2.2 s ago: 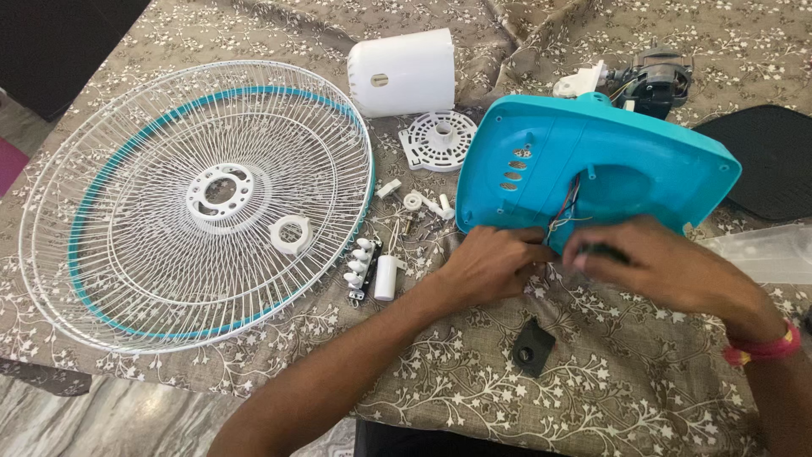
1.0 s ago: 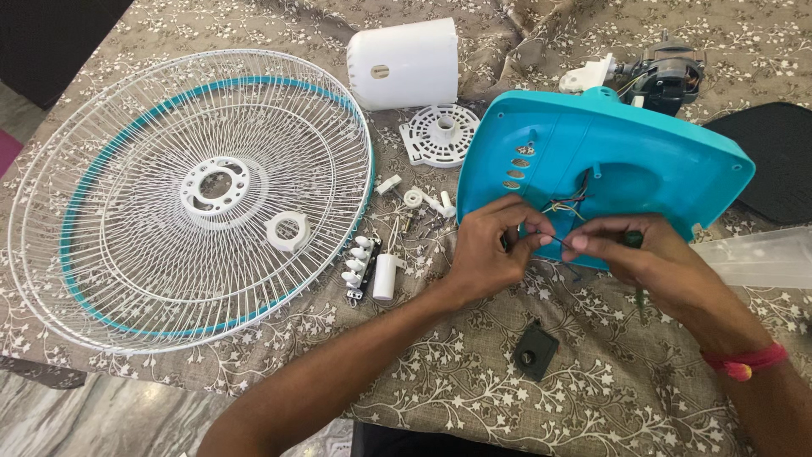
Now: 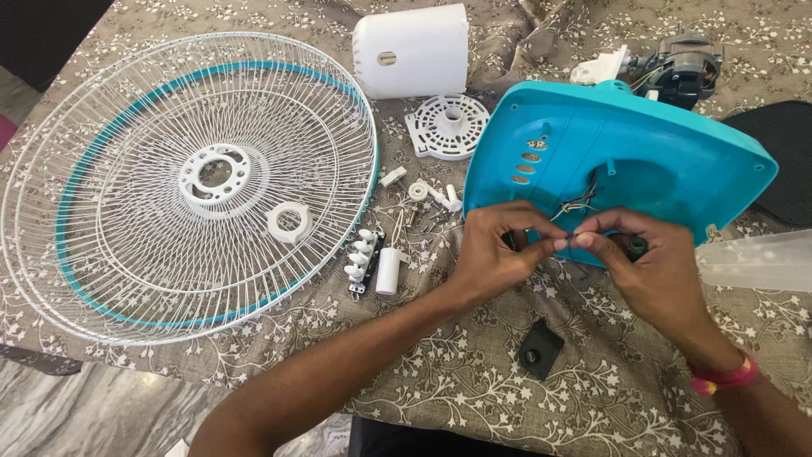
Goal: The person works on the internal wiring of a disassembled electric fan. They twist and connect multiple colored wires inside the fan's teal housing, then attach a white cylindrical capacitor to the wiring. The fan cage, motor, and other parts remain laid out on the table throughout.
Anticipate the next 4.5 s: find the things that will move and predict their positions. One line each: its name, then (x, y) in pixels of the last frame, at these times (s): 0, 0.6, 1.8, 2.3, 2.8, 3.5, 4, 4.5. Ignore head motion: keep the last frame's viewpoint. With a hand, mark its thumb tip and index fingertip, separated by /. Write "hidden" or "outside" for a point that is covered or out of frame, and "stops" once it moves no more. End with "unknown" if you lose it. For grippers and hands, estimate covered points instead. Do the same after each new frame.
green screwdriver: (637, 251) (649, 257) (629, 256) (638, 270) (641, 264) (628, 261) (623, 264) (640, 257)
left hand: (562, 245)/(564, 236) (570, 242)/(570, 232) (570, 253)/(565, 244) (561, 250)/(564, 242) (563, 245)/(562, 234) (542, 258)/(559, 249) (544, 256)/(567, 249) (538, 241)/(561, 234)
right hand: (582, 239)/(580, 236) (588, 234)/(593, 225) (578, 243)/(572, 237) (580, 247)/(574, 239) (582, 248)/(578, 237) (578, 250)/(569, 238) (579, 253)/(572, 239) (581, 246)/(576, 235)

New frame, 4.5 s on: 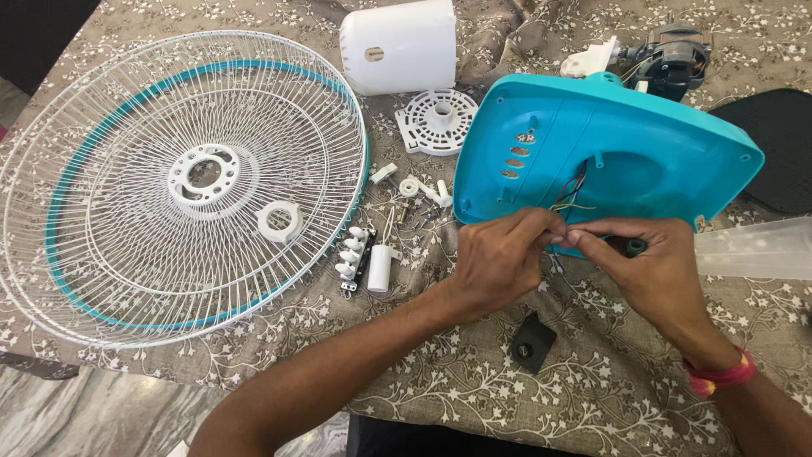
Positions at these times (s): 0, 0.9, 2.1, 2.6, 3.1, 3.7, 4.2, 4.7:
left hand: (532, 235)/(554, 228) (541, 244)/(565, 234) (554, 237)/(560, 228) (553, 231)/(560, 228) (538, 246)/(559, 237) (549, 227)/(563, 222) (552, 231)/(565, 221) (573, 235)/(575, 225)
right hand: (576, 239)/(571, 228) (577, 241)/(572, 229) (580, 241)/(583, 230) (577, 243)/(576, 233) (574, 242)/(568, 235) (585, 234)/(576, 227) (580, 238)/(581, 233) (584, 234)/(597, 220)

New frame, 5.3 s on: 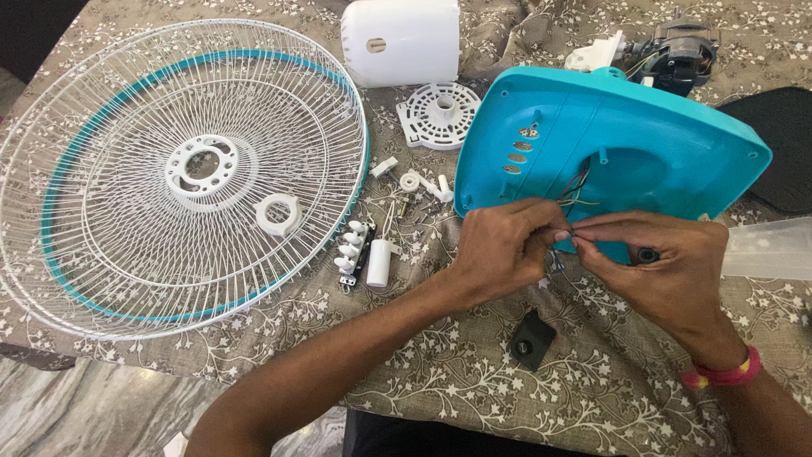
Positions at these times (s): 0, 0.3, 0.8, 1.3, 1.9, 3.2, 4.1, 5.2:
green screwdriver: (647, 256) (647, 252) (650, 239) (641, 247) (628, 263) (626, 256) (644, 252) (632, 251)
left hand: (561, 232)/(560, 230) (547, 236)/(567, 232) (543, 238)/(557, 231) (538, 250)/(562, 235) (545, 242)/(557, 238) (564, 243)/(564, 236) (564, 237)/(564, 232) (564, 234)/(558, 228)
right hand: (580, 242)/(582, 231) (577, 244)/(580, 236) (576, 249)/(589, 225) (574, 254)/(573, 243) (568, 251)/(569, 240) (582, 228)/(607, 219) (588, 238)/(587, 224) (575, 240)/(586, 226)

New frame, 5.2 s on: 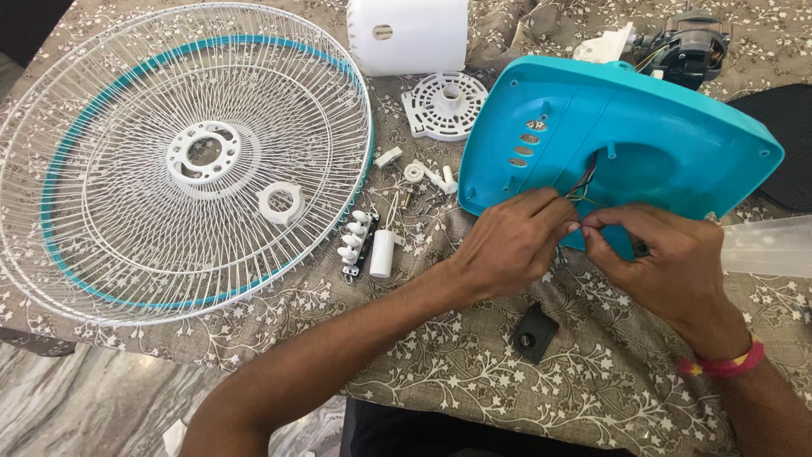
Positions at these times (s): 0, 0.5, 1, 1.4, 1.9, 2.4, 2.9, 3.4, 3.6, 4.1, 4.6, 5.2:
green screwdriver: (641, 248) (638, 243) (632, 244) (640, 238) (645, 233) (647, 241) (637, 234) (652, 246) (661, 245) (654, 245) (650, 250) (637, 257)
left hand: (573, 229)/(566, 222) (562, 225)/(559, 223) (552, 226)/(563, 223) (556, 233)/(569, 228) (573, 226)/(575, 220) (572, 225)/(571, 216) (575, 221)/(575, 213) (574, 223)/(569, 214) (577, 224)/(567, 215) (573, 220)/(570, 208) (574, 215)/(566, 209) (574, 224)/(570, 214)
right hand: (583, 235)/(595, 221) (582, 234)/(587, 225) (579, 232)/(581, 220) (587, 226)/(582, 223) (591, 210)/(582, 204) (588, 230)/(590, 223) (594, 223)/(591, 217) (594, 225)/(599, 214) (601, 222)/(603, 211) (591, 222)/(593, 211) (591, 227)/(596, 212) (584, 228)/(592, 213)

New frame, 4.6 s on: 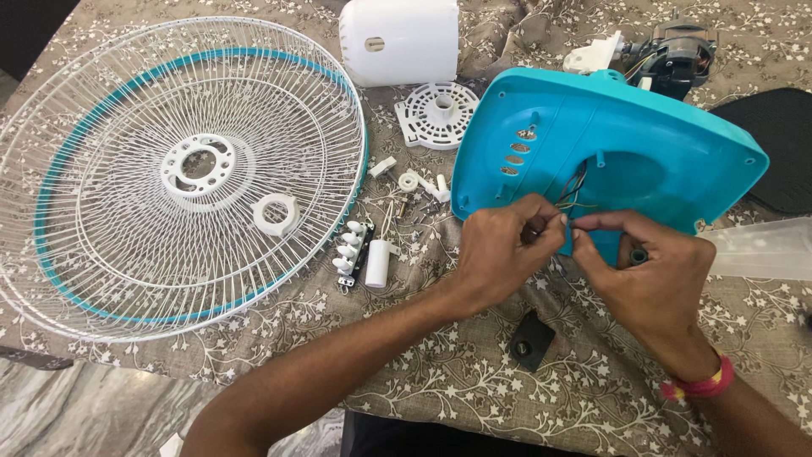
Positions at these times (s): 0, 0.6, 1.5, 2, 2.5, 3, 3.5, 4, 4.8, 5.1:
green screwdriver: (638, 256) (626, 264) (614, 267) (648, 245) (632, 262) (646, 243) (638, 249) (627, 249) (629, 249) (621, 255)
left hand: (563, 223)/(555, 217) (563, 232)/(559, 222) (562, 250)/(558, 245) (560, 228)/(566, 233) (561, 229)/(564, 234) (560, 225)/(564, 217) (565, 234)/(563, 222) (555, 233)/(550, 228) (549, 238)/(547, 233) (540, 242)/(543, 238)
right hand: (579, 234)/(584, 220) (573, 236)/(580, 221) (577, 248)/(582, 241) (596, 230)/(589, 221) (579, 238)/(585, 231) (583, 230)/(591, 222) (582, 232)/(581, 224) (571, 243)/(573, 235) (572, 247)/(569, 238) (569, 252)/(568, 239)

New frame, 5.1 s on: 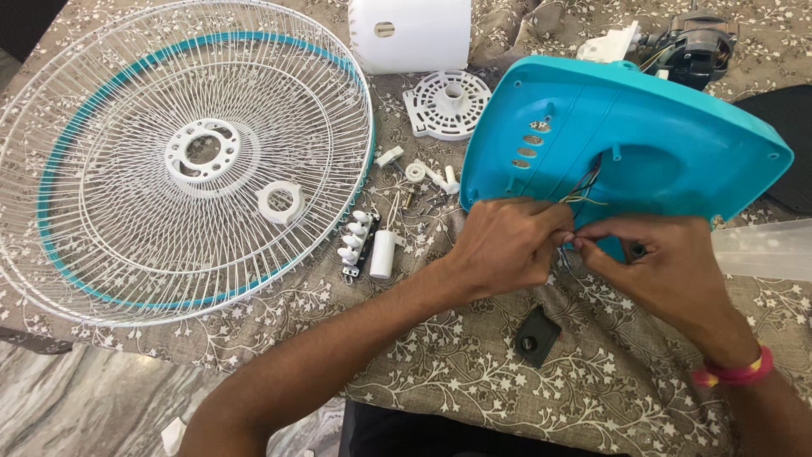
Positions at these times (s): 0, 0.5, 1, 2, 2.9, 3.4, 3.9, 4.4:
bundle of colored wires: (574, 202) (576, 206) (578, 204) (584, 202) (586, 203) (592, 200) stops
green screwdriver: (637, 251) (635, 253) (656, 239) (646, 250) (638, 246) (629, 288) (617, 304) (612, 305)
left hand: (553, 236)/(557, 231) (551, 250)/(575, 238) (559, 234)/(587, 231) (566, 239)/(572, 227) (555, 245)/(582, 227) (553, 248)/(588, 241) (572, 247)/(586, 242) (584, 243)/(584, 243)
right hand: (583, 246)/(582, 233) (587, 255)/(581, 240) (603, 231)/(598, 224) (590, 248)/(594, 238) (587, 249)/(583, 246) (594, 249)/(582, 244) (600, 244)/(602, 248) (597, 244)/(596, 248)

